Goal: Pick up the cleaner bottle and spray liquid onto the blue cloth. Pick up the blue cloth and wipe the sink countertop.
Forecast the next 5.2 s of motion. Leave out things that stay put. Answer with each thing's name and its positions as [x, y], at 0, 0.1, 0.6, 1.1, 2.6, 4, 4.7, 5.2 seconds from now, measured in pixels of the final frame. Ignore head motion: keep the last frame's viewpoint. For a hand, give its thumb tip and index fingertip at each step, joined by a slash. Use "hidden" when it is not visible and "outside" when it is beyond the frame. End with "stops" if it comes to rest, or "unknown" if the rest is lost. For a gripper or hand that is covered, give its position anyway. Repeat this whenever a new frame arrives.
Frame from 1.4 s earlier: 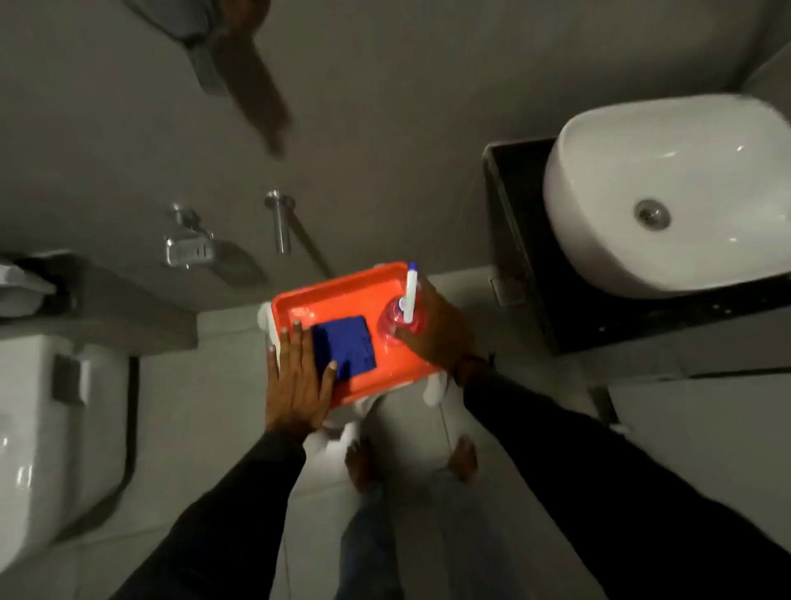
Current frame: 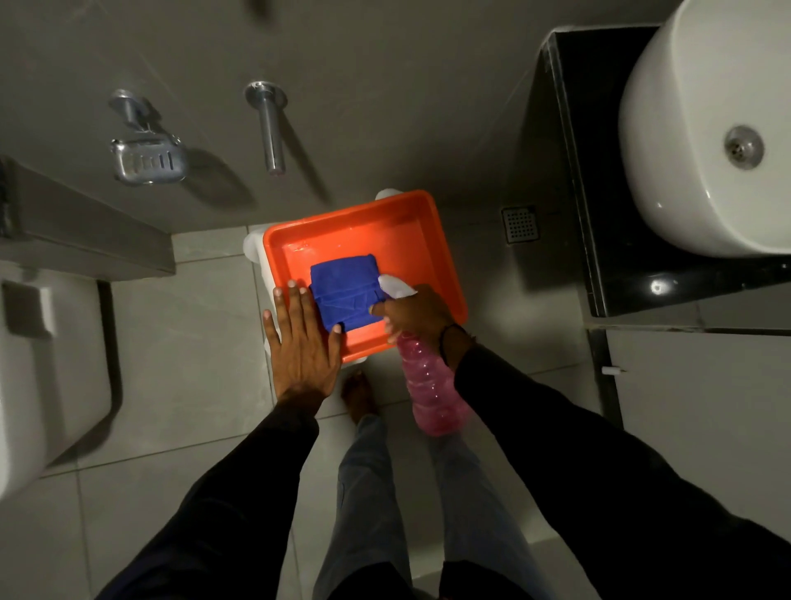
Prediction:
pink spray bottle: [425, 365] [426, 342] [420, 253] [432, 254] stops
blue cloth: [347, 292] [347, 292] [347, 292] [347, 292] [664, 317] [759, 280] outside [698, 290]
left hand: [334, 324]/[298, 290] [336, 323]/[299, 290] [338, 325]/[301, 290] [325, 290]/[303, 257] [646, 301]/[633, 286] [773, 166]/[740, 116] [777, 171]/[743, 126] [781, 169]/[757, 116]
right hand: [370, 308]/[375, 296] [379, 278]/[383, 265] [415, 225]/[422, 224] [370, 309]/[389, 320] [678, 309]/[687, 328] [744, 311]/[750, 274] outside [667, 340]/[671, 285]

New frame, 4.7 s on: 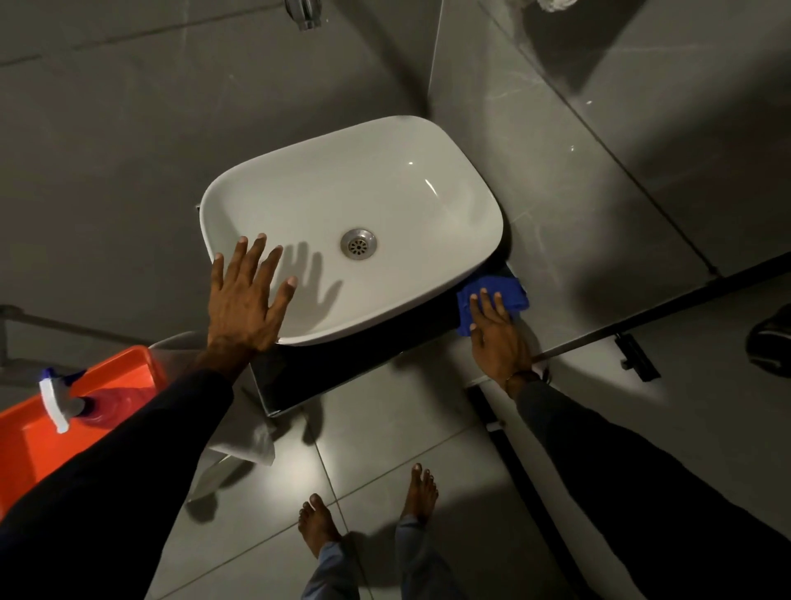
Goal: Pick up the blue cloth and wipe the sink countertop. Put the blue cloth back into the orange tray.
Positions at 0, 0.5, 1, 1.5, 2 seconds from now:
blue cloth: [491, 304] [331, 372] [270, 399] [247, 431] [84, 489]
left hand: [288, 279]/[274, 250] [278, 280]/[263, 246] [263, 404]/[259, 405] [232, 437]/[231, 441] [59, 493]/[57, 503]
right hand: [472, 330]/[471, 298] [324, 422]/[304, 375] [291, 391]/[306, 384] [263, 419]/[274, 431] [93, 480]/[115, 484]

